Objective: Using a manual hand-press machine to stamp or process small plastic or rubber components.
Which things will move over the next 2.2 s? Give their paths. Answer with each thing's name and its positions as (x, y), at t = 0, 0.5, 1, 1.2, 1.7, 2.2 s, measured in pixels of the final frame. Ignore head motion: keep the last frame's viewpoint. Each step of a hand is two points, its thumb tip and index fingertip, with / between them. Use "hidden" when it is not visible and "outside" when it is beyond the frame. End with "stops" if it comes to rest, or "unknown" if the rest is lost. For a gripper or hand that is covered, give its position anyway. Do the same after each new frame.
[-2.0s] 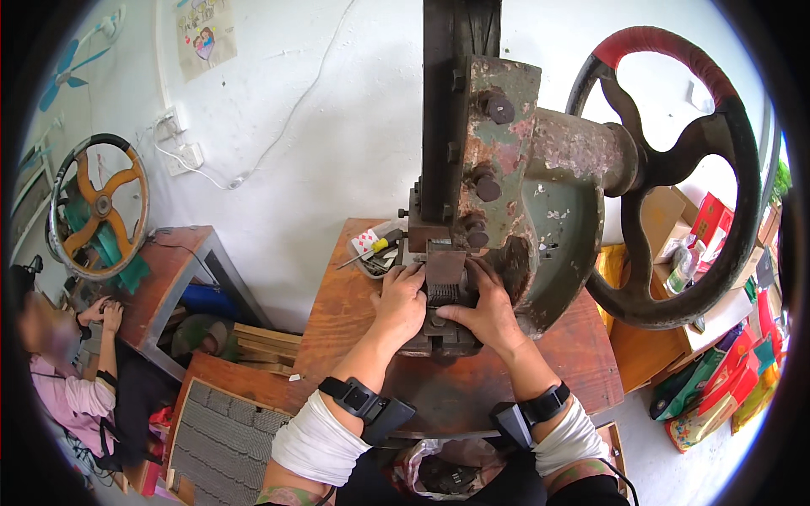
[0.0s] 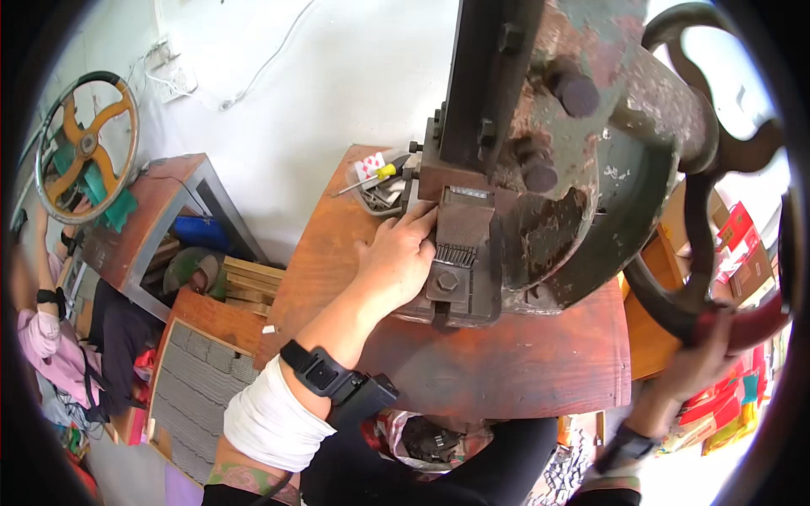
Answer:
stack of grey ribbed strips: (452, 254) (454, 240) (354, 286) (424, 359) (431, 363) (387, 392)
dark press handwheel with red grip: (715, 158) (738, 159) stops
left hand: (435, 238)/(448, 205) (472, 242)/(440, 215) (369, 301)/(356, 280) (412, 376)/(397, 334) (425, 388)/(401, 329) (360, 359)/(408, 381)

